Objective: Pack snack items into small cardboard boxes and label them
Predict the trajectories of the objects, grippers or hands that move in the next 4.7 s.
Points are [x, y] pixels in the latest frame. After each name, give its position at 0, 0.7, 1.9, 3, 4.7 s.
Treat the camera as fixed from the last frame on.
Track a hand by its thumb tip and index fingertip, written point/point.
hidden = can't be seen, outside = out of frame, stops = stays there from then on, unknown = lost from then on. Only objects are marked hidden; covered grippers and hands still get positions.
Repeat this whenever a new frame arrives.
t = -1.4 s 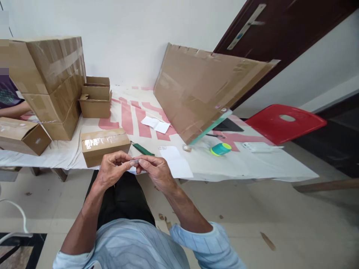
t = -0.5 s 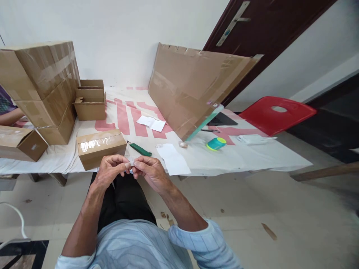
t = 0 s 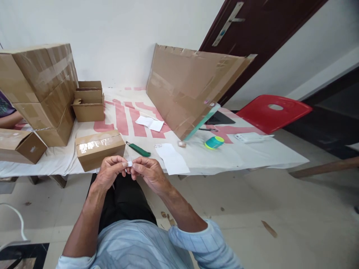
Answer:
small white label sticker: [130, 164] [136, 169] [136, 170] [164, 145] hidden
left hand: [130, 163]/[127, 167] [135, 166]/[136, 170] [140, 170]/[136, 176] [127, 162]/[123, 166] [97, 167]/[82, 146]
right hand: [132, 164]/[131, 170] [139, 165]/[139, 167] [138, 170]/[137, 171] [166, 144]/[164, 146] [170, 146]/[166, 146]

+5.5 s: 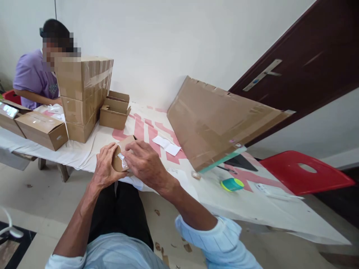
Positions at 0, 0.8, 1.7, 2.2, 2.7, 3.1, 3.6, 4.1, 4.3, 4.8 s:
small taped cardboard box: [123, 155] [124, 157] [117, 152] [117, 152] [117, 152] [116, 154] [119, 157] [122, 160] stops
green utility knife: [156, 163] [156, 163] [156, 163] [156, 163] [156, 163] [156, 163] [151, 161] [151, 164] [155, 160] [147, 155]
small white label sticker: [123, 160] [123, 157] [183, 166] [179, 166] [179, 166] hidden hidden hidden hidden hidden
left hand: [128, 171]/[120, 146] [128, 172]/[121, 146] [108, 163]/[101, 140] [109, 164]/[100, 141] [109, 165]/[100, 143] [108, 162]/[97, 141] [108, 166]/[99, 145] [109, 167]/[102, 151] [109, 168]/[100, 152] [109, 170]/[102, 154]
right hand: [127, 157]/[120, 159] [128, 155]/[124, 160] [187, 168]/[184, 168] [182, 167]/[180, 167] [183, 166]/[179, 168] [189, 167]/[183, 164] [149, 168]/[147, 161] [153, 169]/[150, 163] [158, 166]/[154, 161] [151, 159]/[149, 159]

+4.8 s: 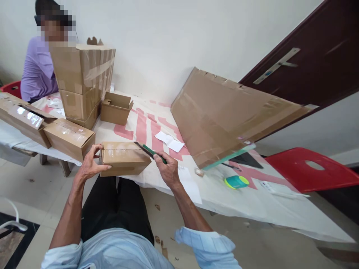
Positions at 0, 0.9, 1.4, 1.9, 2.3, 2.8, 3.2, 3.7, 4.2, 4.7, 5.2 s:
small taped cardboard box: [125, 158] [123, 160] [123, 160] [126, 159] [127, 158] [129, 156] [125, 150] [126, 152] [122, 150] [129, 157] [127, 155]
green utility knife: [150, 152] [124, 148] [119, 146] [137, 145] [135, 145] [167, 145] [163, 159] stops
left hand: [110, 166]/[103, 150] [111, 168]/[108, 149] [110, 167]/[107, 148] [113, 167]/[110, 149] [113, 166]/[111, 148] [113, 167]/[114, 142] [109, 160]/[108, 134] [106, 153]/[107, 135] [113, 160]/[106, 134] [114, 170]/[108, 138] [113, 166]/[106, 137]
right hand: [154, 155]/[151, 155] [128, 148]/[127, 150] [123, 145]/[124, 146] [139, 146]/[141, 146] [137, 146]/[139, 146] [168, 148]/[165, 149] [150, 148]/[147, 144] [144, 170]/[141, 167] [132, 156]/[129, 157] [136, 160]/[138, 156] [133, 155]/[132, 157]

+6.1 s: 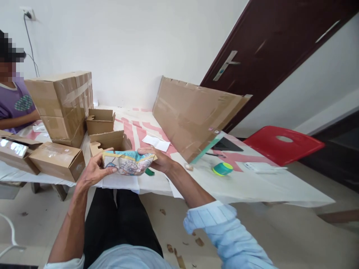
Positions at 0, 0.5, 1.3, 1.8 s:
colorful snack bag: [128, 162] [124, 157] [123, 184] [123, 186]
left hand: [116, 169]/[114, 152] [118, 165]/[111, 160] [116, 192]/[112, 187] [115, 191]/[110, 186]
right hand: [136, 147]/[138, 157] [135, 160]/[134, 160] [137, 190]/[132, 187] [134, 186]/[130, 189]

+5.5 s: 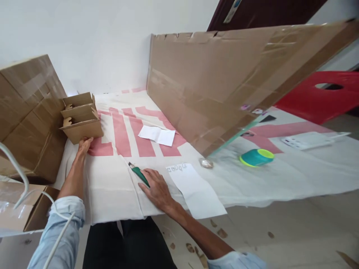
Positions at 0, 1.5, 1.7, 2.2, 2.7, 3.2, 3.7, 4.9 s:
small taped cardboard box: [82, 127] [79, 133] stops
small taped cardboard box: [25, 208] [55, 205] [88, 206] [101, 199] [112, 206] [113, 209] [104, 218] [106, 221]
left hand: [94, 135]/[92, 134] [66, 222]/[73, 184] [101, 223]/[95, 178] [76, 238]/[71, 186] [95, 250]/[73, 196] [101, 252]/[78, 205] [114, 250]/[84, 208] [117, 255]/[86, 212]
right hand: [141, 182]/[138, 172] [142, 183]/[137, 174] [143, 183]/[138, 176] [144, 185]/[140, 177] [147, 191]/[145, 186] [144, 189]/[143, 186] [84, 236]/[83, 229] [90, 222]/[93, 226]

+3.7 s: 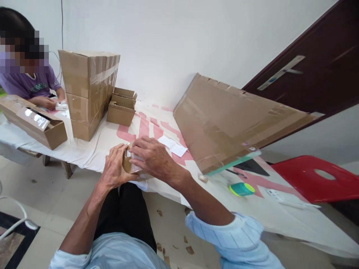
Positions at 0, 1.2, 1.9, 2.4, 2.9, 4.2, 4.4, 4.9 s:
small taped cardboard box: [134, 162] [136, 162] [143, 158] [140, 155] [138, 154] [143, 158] [143, 158] [137, 160]
small white label sticker: [130, 152] hidden [154, 141] [202, 156] [192, 168] hidden hidden hidden
left hand: [138, 177]/[130, 146] [140, 178]/[133, 148] [137, 175]/[130, 146] [136, 167]/[130, 141] [138, 165]/[129, 140] [136, 173]/[130, 143] [137, 174]/[132, 147] [123, 172]/[119, 146]
right hand: [131, 156]/[130, 154] [134, 153]/[132, 158] [156, 138]/[157, 145] [205, 156]/[202, 160] [195, 168]/[193, 170] [186, 153]/[182, 152] [165, 148]/[158, 148] [153, 151]/[149, 152]

